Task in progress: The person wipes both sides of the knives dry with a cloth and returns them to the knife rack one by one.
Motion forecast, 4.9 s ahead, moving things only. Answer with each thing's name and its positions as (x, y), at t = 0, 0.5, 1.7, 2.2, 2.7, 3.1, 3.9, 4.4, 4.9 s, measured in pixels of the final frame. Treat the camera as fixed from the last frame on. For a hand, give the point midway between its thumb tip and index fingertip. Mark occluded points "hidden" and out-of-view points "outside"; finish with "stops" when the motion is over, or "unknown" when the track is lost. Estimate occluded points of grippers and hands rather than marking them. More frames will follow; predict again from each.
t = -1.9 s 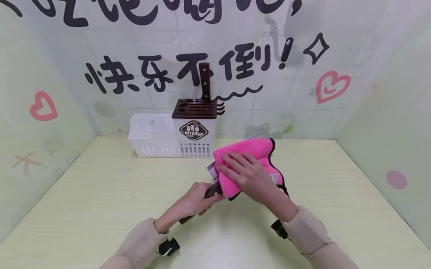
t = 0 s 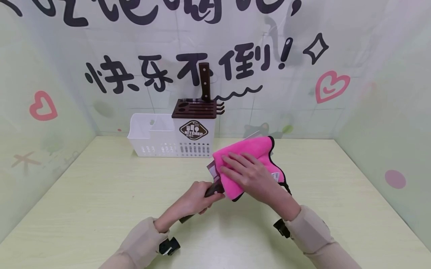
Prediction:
pink cloth with black trim: (246, 166) (255, 162) (269, 155) (264, 159) (255, 164) (249, 168) (243, 173) (243, 174) (247, 172)
right hand: (220, 172) (226, 165) (242, 154) (236, 159) (227, 166) (221, 172) (218, 180) stops

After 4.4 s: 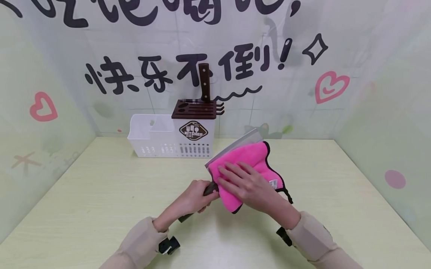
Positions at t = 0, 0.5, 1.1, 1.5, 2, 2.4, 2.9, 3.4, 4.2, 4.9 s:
cleaver with brown wooden handle: (211, 182) (213, 177) (218, 171) (220, 171) (221, 171) (221, 171) (221, 171) (221, 171) (219, 174) (210, 176)
pink cloth with black trim: (243, 174) (247, 172) (255, 167) (261, 163) (266, 160) (270, 158) (273, 158) (271, 160) (255, 168) (244, 171)
right hand: (217, 180) (220, 179) (229, 172) (234, 166) (239, 160) (244, 158) (248, 157) (245, 159) (228, 171) (218, 177)

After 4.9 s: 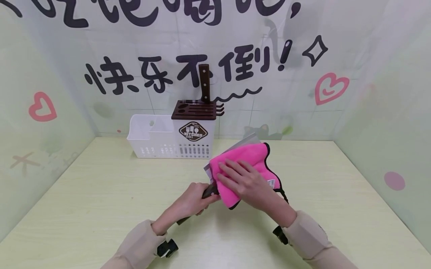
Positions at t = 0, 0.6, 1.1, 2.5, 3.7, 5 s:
cleaver with brown wooden handle: (210, 177) (210, 190) (216, 178) (222, 176) (220, 169) (221, 172)
pink cloth with black trim: (244, 173) (240, 172) (248, 168) (268, 158) (276, 157) (275, 151)
right hand: (217, 178) (214, 177) (222, 172) (243, 157) (252, 157) (261, 150)

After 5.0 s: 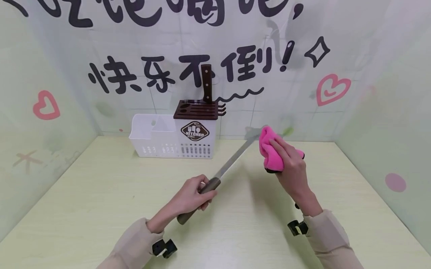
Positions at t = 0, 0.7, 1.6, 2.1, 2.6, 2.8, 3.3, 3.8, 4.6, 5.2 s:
cleaver with brown wooden handle: (222, 171) (225, 170) (215, 177) (214, 178) (218, 176) (220, 177) (225, 176) (227, 175) stops
pink cloth with black trim: (276, 152) (260, 164) (247, 170) (246, 171) (249, 168) (252, 166) (257, 163) (262, 159) (269, 153) (272, 153)
left hand: (208, 192) (214, 186) (211, 184) (211, 185) stops
right hand: (262, 150) (237, 163) (223, 175) (222, 175) (224, 172) (225, 169) (232, 164) (238, 159) (246, 151) (249, 150)

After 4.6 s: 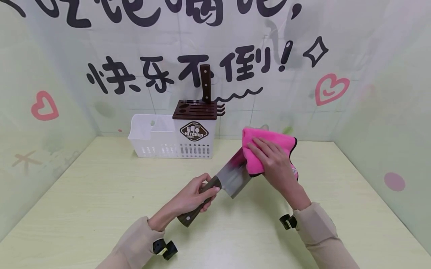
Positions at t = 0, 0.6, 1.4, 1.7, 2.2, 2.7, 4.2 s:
cleaver with brown wooden handle: (227, 175) (228, 175) (227, 174) (226, 174) (221, 176) (217, 177) (224, 174)
pink cloth with black trim: (269, 152) (271, 152) (265, 159) (259, 162) (253, 167) (248, 171) (256, 165)
right hand: (245, 151) (248, 150) (239, 156) (234, 161) (226, 167) (222, 173) (230, 166)

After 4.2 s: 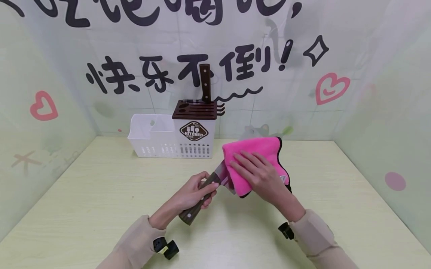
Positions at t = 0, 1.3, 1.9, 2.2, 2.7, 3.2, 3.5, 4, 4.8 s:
cleaver with brown wooden handle: (224, 174) (226, 173) (226, 173) (226, 173) (225, 172) (221, 173) (218, 173) stops
pink cloth with black trim: (255, 165) (269, 155) (271, 155) (267, 158) (258, 163) (253, 167) (250, 169) stops
right hand: (230, 166) (244, 153) (247, 153) (242, 155) (232, 161) (226, 168) (224, 171) stops

